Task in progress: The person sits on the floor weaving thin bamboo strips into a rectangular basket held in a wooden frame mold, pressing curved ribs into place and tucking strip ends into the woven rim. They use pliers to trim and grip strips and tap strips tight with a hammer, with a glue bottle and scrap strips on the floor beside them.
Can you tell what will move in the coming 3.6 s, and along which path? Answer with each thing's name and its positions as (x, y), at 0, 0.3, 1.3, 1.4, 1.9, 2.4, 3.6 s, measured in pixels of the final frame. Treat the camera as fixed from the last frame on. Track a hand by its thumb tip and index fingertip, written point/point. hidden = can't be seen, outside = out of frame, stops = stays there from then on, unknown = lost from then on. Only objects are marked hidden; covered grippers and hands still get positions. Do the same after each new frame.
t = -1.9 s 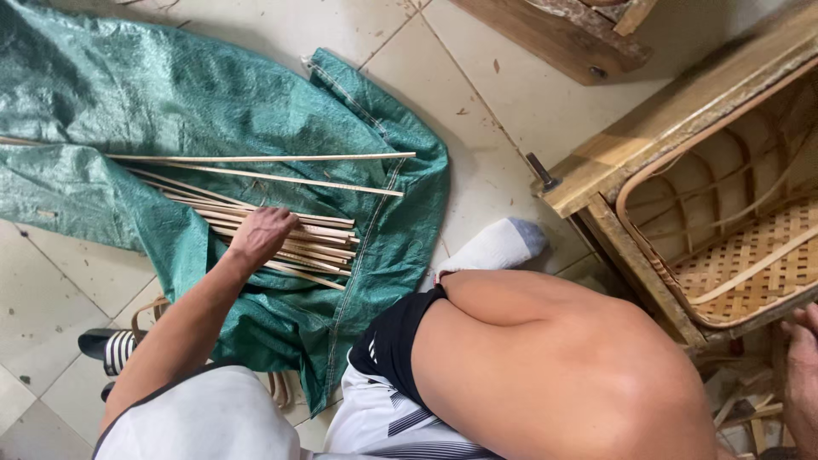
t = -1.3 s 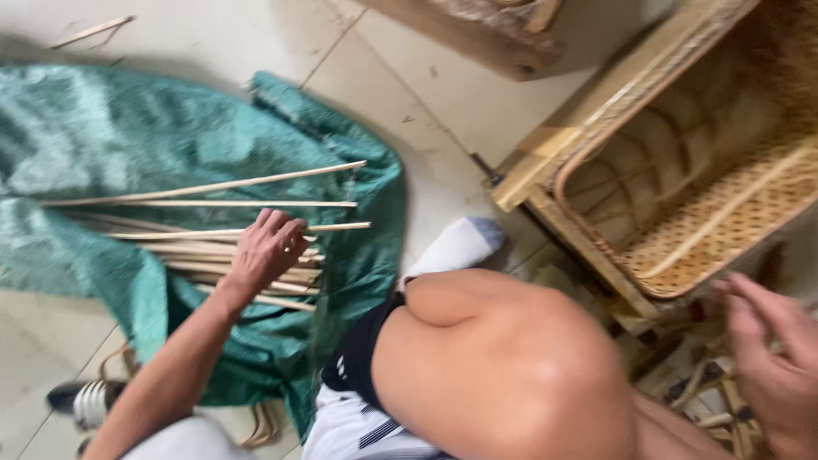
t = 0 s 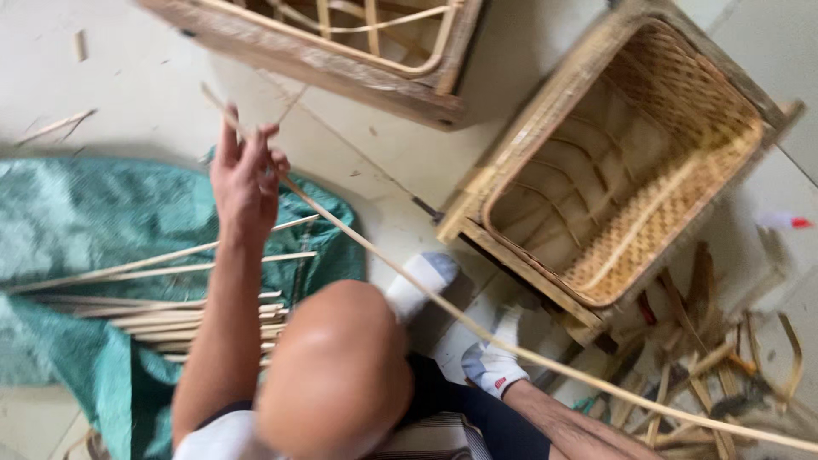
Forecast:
long thin bamboo strip: (492, 340) (537, 458) (592, 407) (576, 398) (544, 374) (524, 349) (569, 354)
left hand: (252, 137)/(229, 110) (440, 55)/(447, 49) (645, 237)/(703, 201) (617, 229)/(680, 199) (548, 221)/(590, 182) (564, 406)/(561, 398) (675, 176)/(688, 177)
right hand: (543, 330)/(534, 313) outside/(804, 281) (808, 374)/outside (757, 349)/outside (663, 292)/(711, 280) (668, 294)/(714, 281) (657, 282)/(748, 277)

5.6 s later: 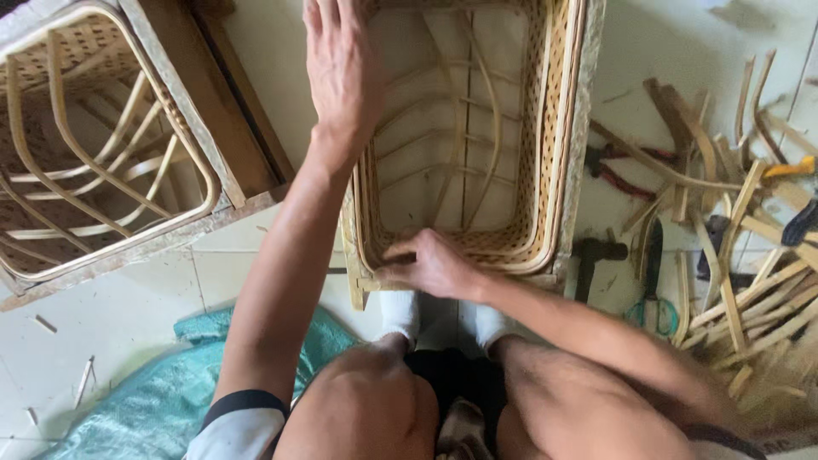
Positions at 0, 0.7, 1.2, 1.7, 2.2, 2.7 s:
long thin bamboo strip: (479, 256) (452, 254) (448, 238) (447, 242) (446, 248) (451, 261)
left hand: (347, 42)/outside (339, 47)/outside (342, 42)/outside outside outside outside
right hand: (379, 276)/(387, 254) (404, 130)/(400, 75) outside outside outside unknown

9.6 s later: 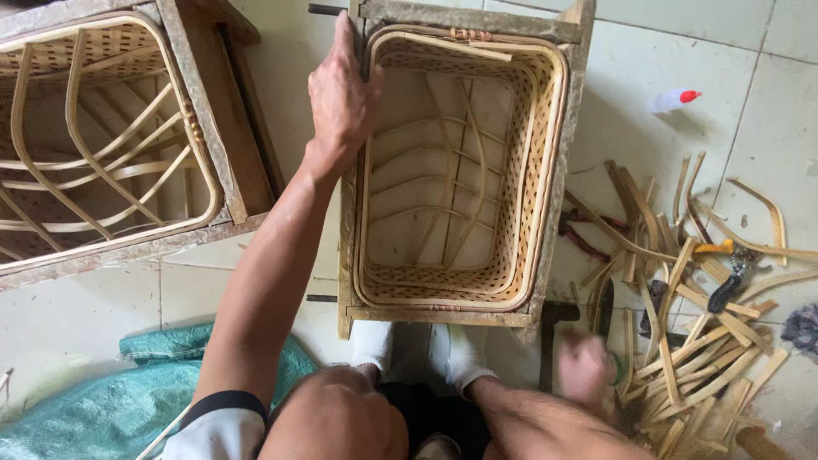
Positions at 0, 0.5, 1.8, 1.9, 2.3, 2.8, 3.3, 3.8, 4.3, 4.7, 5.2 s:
long thin bamboo strip: (438, 294) (430, 302) (432, 288) (429, 293) (425, 311) (401, 308) (427, 304) (403, 312) (419, 306) (441, 297) (436, 291)
pruning shears with yellow and black handles: (730, 266) (730, 266) (730, 266) (730, 266) (730, 266) (730, 266) (730, 266) (730, 266) (730, 266) (728, 266) (750, 312)
left hand: (372, 64)/(335, 1) (365, 73)/(331, 8) (418, 49)/(438, 32) (428, 48)/(451, 33) (412, 56)/(441, 42) (394, 45)/(396, 52) (420, 43)/(439, 46) (405, 58)/(411, 62) (418, 35)/(420, 42) (440, 35)/(445, 37) (433, 31)/(450, 35)
right hand: (563, 335)/(570, 327) (486, 80)/(502, 62) (486, 55)/(503, 49) (488, 54)/(501, 51) (516, 78)/(536, 43) (580, 256)/(568, 252) (567, 253)/(588, 213) (631, 267)/(644, 255) (706, 228)/(740, 256) (688, 256)/(746, 270) (742, 309)/(737, 311)

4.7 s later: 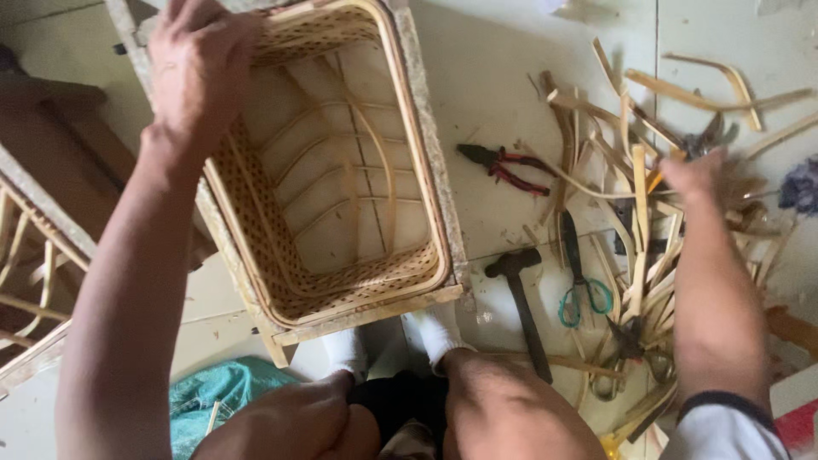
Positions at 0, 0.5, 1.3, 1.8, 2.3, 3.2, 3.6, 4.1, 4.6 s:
long thin bamboo strip: (364, 298) (359, 293) (337, 279) (335, 277) (333, 276) (332, 287) (336, 282) (330, 275) (325, 276)
pruning shears with yellow and black handles: (688, 156) (723, 199) (317, 125) (315, 108) (316, 102) (553, 103) (565, 115) (572, 114) (572, 114)
left hand: (243, 34)/(252, 33) (239, 31)/(259, 28) (233, 34)/(245, 15) (232, 45)/(251, 9) (230, 46)/(248, 15) (212, 47)/(247, 9) (259, 34)/(262, 23) (269, 39)/(254, 14) (264, 55)/(259, 28)
right hand: (649, 157)/(719, 150) (719, 197)/(717, 198) (309, 158)/(315, 131) (305, 136)/(320, 127) (302, 130)/(321, 133) (526, 123)/(555, 95) (543, 123)/(585, 64) outside/(283, 29) (285, 21)/(295, 25)

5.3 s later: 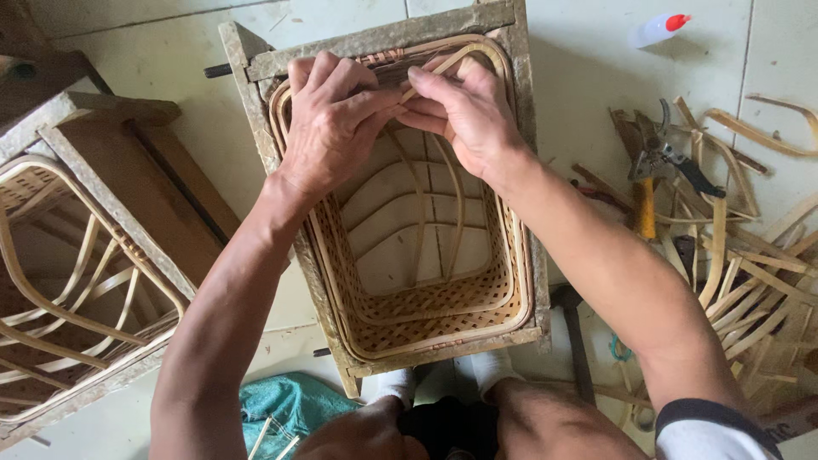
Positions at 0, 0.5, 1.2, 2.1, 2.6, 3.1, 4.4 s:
long thin bamboo strip: (441, 318) (437, 314) (451, 322) (483, 336) (495, 368) (494, 356) hidden
dark metal hammer: (574, 335) (574, 335) (574, 335) (574, 335) (574, 335) (674, 377) (671, 317)
left hand: (397, 109)/(400, 94) (411, 103)/(397, 95) (407, 50)/(410, 26) unknown
right hand: (420, 74)/(422, 76) (420, 69)/(420, 69) (494, 108)/(539, 61) (569, 309)/(576, 308) (583, 352)/(603, 333) (643, 429)/(647, 408) (674, 363)/(687, 329)

